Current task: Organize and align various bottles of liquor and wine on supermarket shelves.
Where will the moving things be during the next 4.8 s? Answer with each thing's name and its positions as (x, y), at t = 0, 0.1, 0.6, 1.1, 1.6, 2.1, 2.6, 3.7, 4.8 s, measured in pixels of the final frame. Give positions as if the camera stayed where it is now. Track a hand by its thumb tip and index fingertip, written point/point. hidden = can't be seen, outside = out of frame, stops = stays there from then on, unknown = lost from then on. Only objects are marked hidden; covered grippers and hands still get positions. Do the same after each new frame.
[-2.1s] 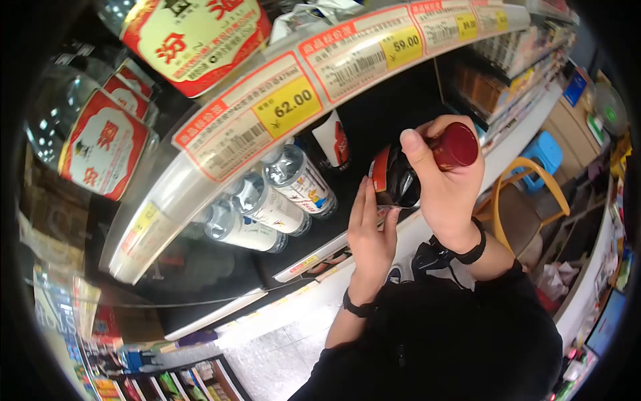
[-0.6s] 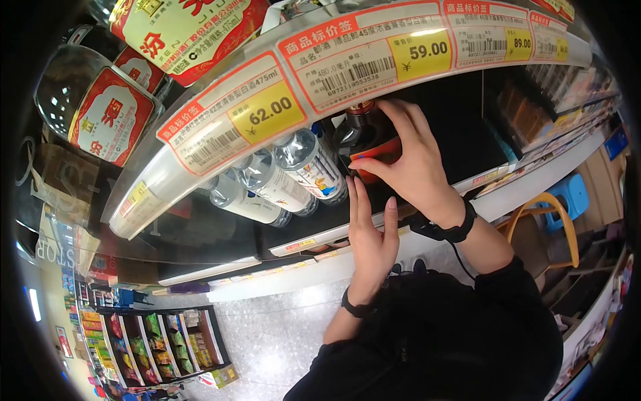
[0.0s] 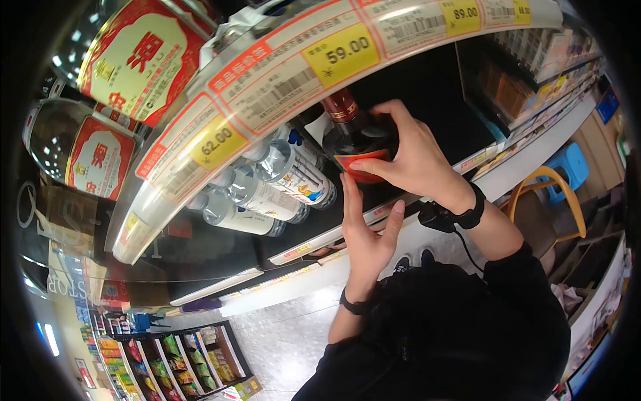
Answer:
dark liquor bottle with maroon cap and orange label: (359, 140) (376, 134) (369, 96) hidden hidden hidden hidden hidden hidden
small dark liquor bottle with bright red cap: hidden hidden hidden hidden hidden hidden (167, 231) (167, 231) (171, 254)
left hand: (402, 204)/(350, 172) (413, 198)/(362, 162) (407, 156)/(380, 127) (393, 150)/(373, 134) (390, 178)/(373, 159) (365, 251)/(364, 238) (365, 324)/(365, 314) (206, 323)/(208, 322) (161, 289)/(165, 268)
right hand: (360, 163)/(374, 110) (385, 157)/(394, 103) (376, 124)/(378, 70) (334, 90)/(326, 50) (333, 91)/(323, 64) (395, 180)/(407, 147) (415, 291)/(423, 276) (184, 300)/(180, 289) (158, 254)/(158, 245)

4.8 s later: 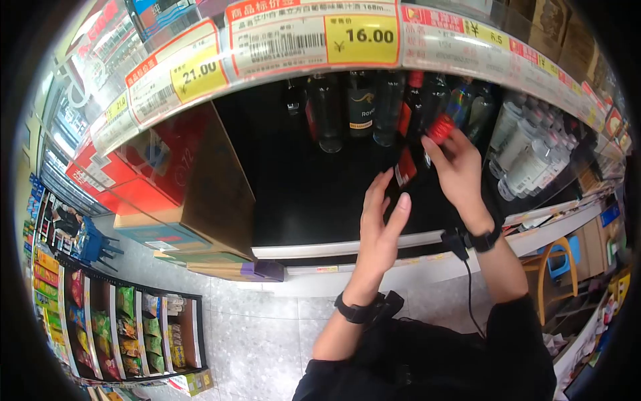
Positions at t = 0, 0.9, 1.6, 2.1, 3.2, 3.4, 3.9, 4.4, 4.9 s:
small dark liquor bottle with bright red cap: (416, 157) (551, 251) (581, 220) (582, 195) hidden hidden hidden hidden hidden
left hand: (405, 197)/(389, 171) (549, 254)/(524, 229) (575, 241)/(560, 229) (590, 213)/(575, 200) (567, 172)/(551, 166) (565, 172)/(549, 168) (568, 182)/(556, 180) (560, 225)/(556, 221) (528, 263)/(525, 260)
right hand: (424, 142)/(430, 133) (575, 253)/(577, 241) (589, 224)/(592, 218) (590, 198)/(595, 191) (569, 144)/(566, 139) (568, 142)/(565, 136) (563, 140)/(561, 134) (577, 180)/(577, 171) (555, 243)/(553, 238)

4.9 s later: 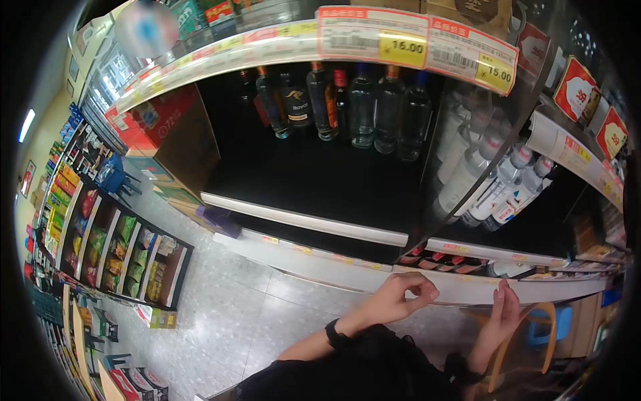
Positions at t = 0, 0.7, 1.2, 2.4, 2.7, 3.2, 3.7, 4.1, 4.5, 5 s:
dark liquor bottle with maroon cap and orange label: (254, 103) (254, 103) (254, 103) (226, 122) (240, 129) (251, 141) (316, 254) (437, 346) (501, 335) (544, 269)
left hand: (435, 296)/(435, 292) (328, 304)/(330, 301) (233, 217)/(238, 218) (224, 190)/(229, 192) (200, 176)/(208, 180) (211, 166)/(239, 164) (259, 216)/(292, 208) (410, 318)/(427, 303) (490, 328)/(499, 307) (541, 265)/(540, 241)
right hand: (499, 292)/(501, 286) (405, 316)/(411, 310) (224, 117)/(235, 96) (216, 105)/(226, 83) (222, 112)/(233, 98) (225, 136)/(228, 129) (264, 242)/(275, 241) (451, 372)/(465, 377) (526, 347)/(535, 351) (568, 259)/(578, 261)

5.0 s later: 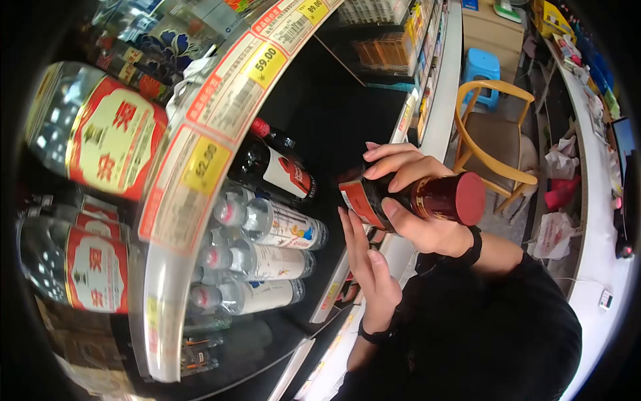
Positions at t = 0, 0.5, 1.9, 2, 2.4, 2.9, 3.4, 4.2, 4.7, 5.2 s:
dark liquor bottle with maroon cap and orange label: (396, 198) (361, 110) hidden hidden hidden hidden hidden hidden hidden hidden
clear bottle with gold cap and iridescent label: (190, 367) (190, 367) (190, 367) (190, 367) (190, 367) (190, 367) (190, 367) (190, 367) (198, 370) (207, 381)
left hand: (373, 248)/(350, 208) (372, 167)/(349, 151) (294, 114)/(297, 118) (305, 114)/(300, 118) (333, 141)/(307, 147) (390, 248)/(390, 235) (413, 336)/(413, 327) outside outside outside
right hand: (382, 202)/(391, 189) (340, 107)/(339, 91) (237, 99)/(233, 97) (234, 94)/(226, 94) (229, 109)/(220, 111) (392, 102)/(380, 96) (466, 265)/(463, 259) outside (165, 382)/(157, 375) (174, 392)/(168, 389)

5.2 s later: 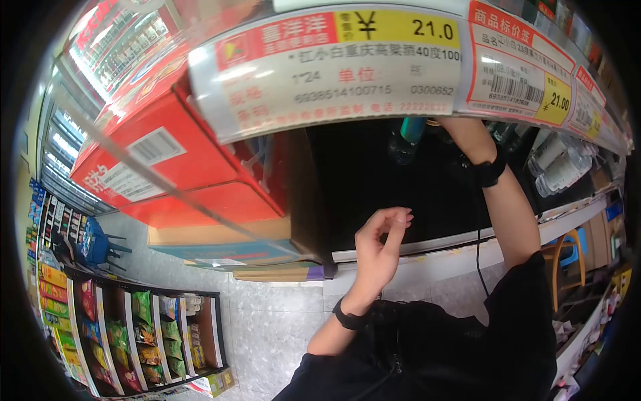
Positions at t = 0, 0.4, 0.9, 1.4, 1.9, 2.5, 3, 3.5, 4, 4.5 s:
clear bottle with gold cap and iridescent label: (408, 137) (412, 165) (461, 178) (554, 279) (577, 308) (599, 230) (603, 191) (592, 171) (589, 169) (581, 168)
left hand: (400, 212)/(406, 209) (394, 185)/(383, 169) (415, 191)/(411, 179) (541, 257)/(533, 249) (572, 285)/(566, 282) (595, 221)/(590, 210) (599, 195)/(592, 183) (593, 184)/(582, 173) (591, 179)/(580, 169) (592, 175)/(581, 172)
right hand: (417, 83)/(418, 69) (406, 120)/(407, 103) (472, 173)/(474, 157) (571, 289)/(579, 278) (593, 307)/(595, 301) (606, 229)/(611, 224) (607, 188)/(610, 182) (600, 157)/(599, 147) (590, 171)/(591, 154) (584, 158)/(582, 142)

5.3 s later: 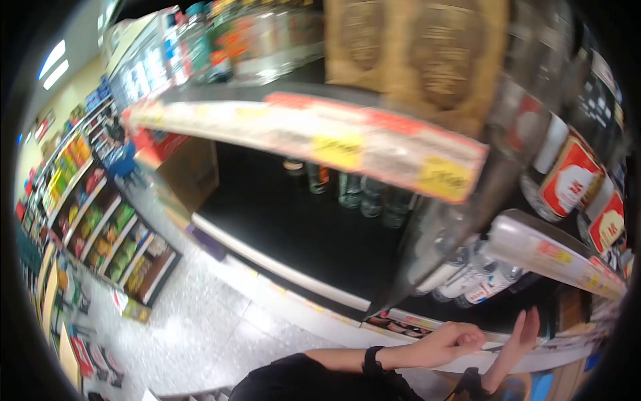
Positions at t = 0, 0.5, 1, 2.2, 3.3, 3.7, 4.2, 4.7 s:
black wine bottle with kangaroo label: (293, 166) (293, 166) (293, 166) (287, 171) (299, 246) (308, 291) outside (510, 395)
left hand: (478, 345)/(482, 342) (399, 382)/(404, 380) (278, 313)/(288, 314) (210, 199)/(223, 210) (220, 195)/(253, 200) (236, 242)/(280, 250) outside/(430, 395) (494, 388)/(508, 359)
right hand: (523, 316)/(532, 308) (461, 381)/(466, 376) (340, 338)/(344, 335) (283, 155)/(287, 142) (243, 204)/(268, 188) (265, 265)/(320, 262) outside (508, 374)/(542, 372)

